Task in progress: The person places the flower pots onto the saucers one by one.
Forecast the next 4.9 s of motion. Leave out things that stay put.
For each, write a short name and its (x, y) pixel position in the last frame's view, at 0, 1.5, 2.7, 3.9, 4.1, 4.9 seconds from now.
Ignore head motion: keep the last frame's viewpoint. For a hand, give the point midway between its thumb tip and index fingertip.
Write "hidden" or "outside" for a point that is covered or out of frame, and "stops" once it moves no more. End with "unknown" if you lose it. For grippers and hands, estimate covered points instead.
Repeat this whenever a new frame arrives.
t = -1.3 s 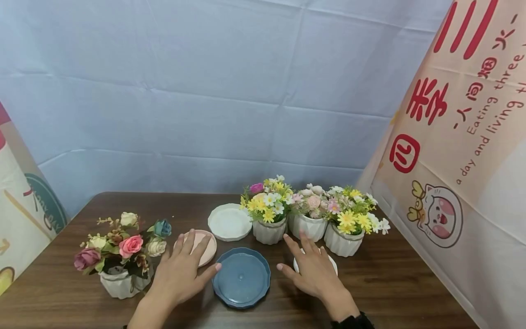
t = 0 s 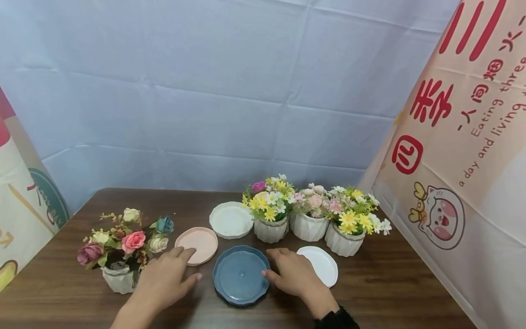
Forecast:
left hand: (204, 263) (162, 282) (105, 267) (126, 258) stops
right hand: (271, 262) (241, 259) (220, 248) (221, 244) (223, 243) (224, 240)

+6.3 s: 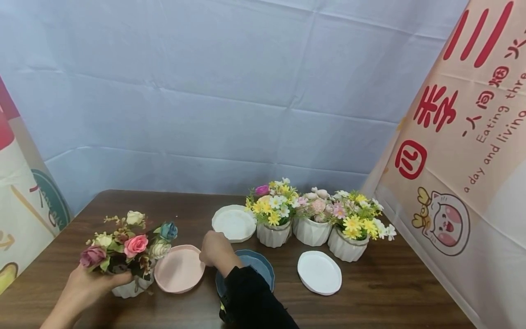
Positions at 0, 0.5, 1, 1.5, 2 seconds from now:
left hand: (131, 262) (132, 262) (133, 259) (126, 256) (139, 254)

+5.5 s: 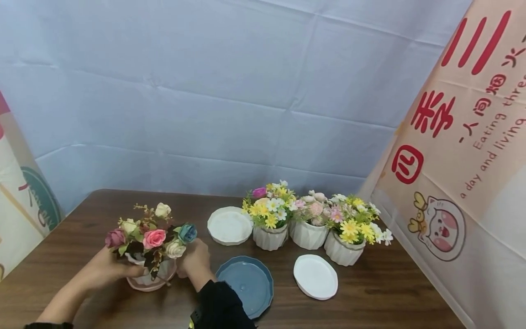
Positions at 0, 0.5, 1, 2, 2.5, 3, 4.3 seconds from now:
left hand: (152, 254) (151, 245) (150, 243) (142, 261) (138, 266) (134, 269) (168, 282)

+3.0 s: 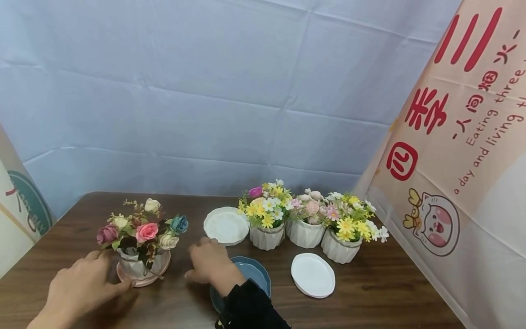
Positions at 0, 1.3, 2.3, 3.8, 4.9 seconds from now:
left hand: (129, 273) (164, 286) (185, 286) (211, 261) (209, 239)
right hand: (196, 263) (230, 256) (245, 254) (276, 243) (279, 228)

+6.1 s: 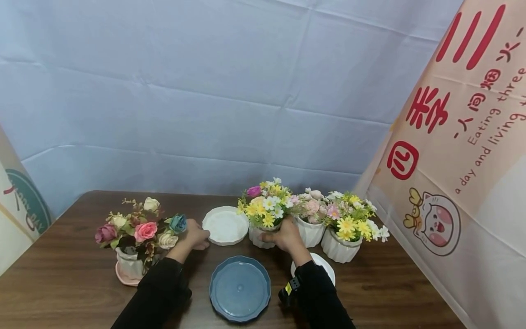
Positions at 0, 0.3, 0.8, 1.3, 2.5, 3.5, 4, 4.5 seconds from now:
white scalloped saucer: (225, 225) (225, 226) (224, 227) (223, 228) (219, 238) stops
white pot of yellow daisies with a magenta flower: (265, 215) (266, 215) (266, 215) (266, 214) (266, 215) (269, 208) (268, 207) (255, 206)
left hand: (212, 235) (212, 235) (212, 234) (209, 236) (202, 244) stops
right hand: (278, 224) (279, 224) (279, 224) (279, 225) (279, 223) (281, 215) (281, 214) (269, 211)

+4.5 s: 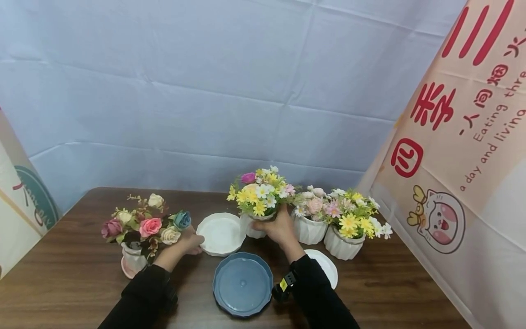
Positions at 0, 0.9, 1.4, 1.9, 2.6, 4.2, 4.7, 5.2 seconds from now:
white scalloped saucer: (221, 234) (220, 236) (220, 238) (220, 238) (220, 238) hidden hidden (210, 244)
white pot of yellow daisies with a magenta flower: (258, 203) (228, 205) (218, 211) (223, 213) (223, 213) (211, 214) stops
right hand: (272, 209) (242, 211) (235, 217) (233, 222) (232, 222) (225, 223) (220, 231) (229, 227)

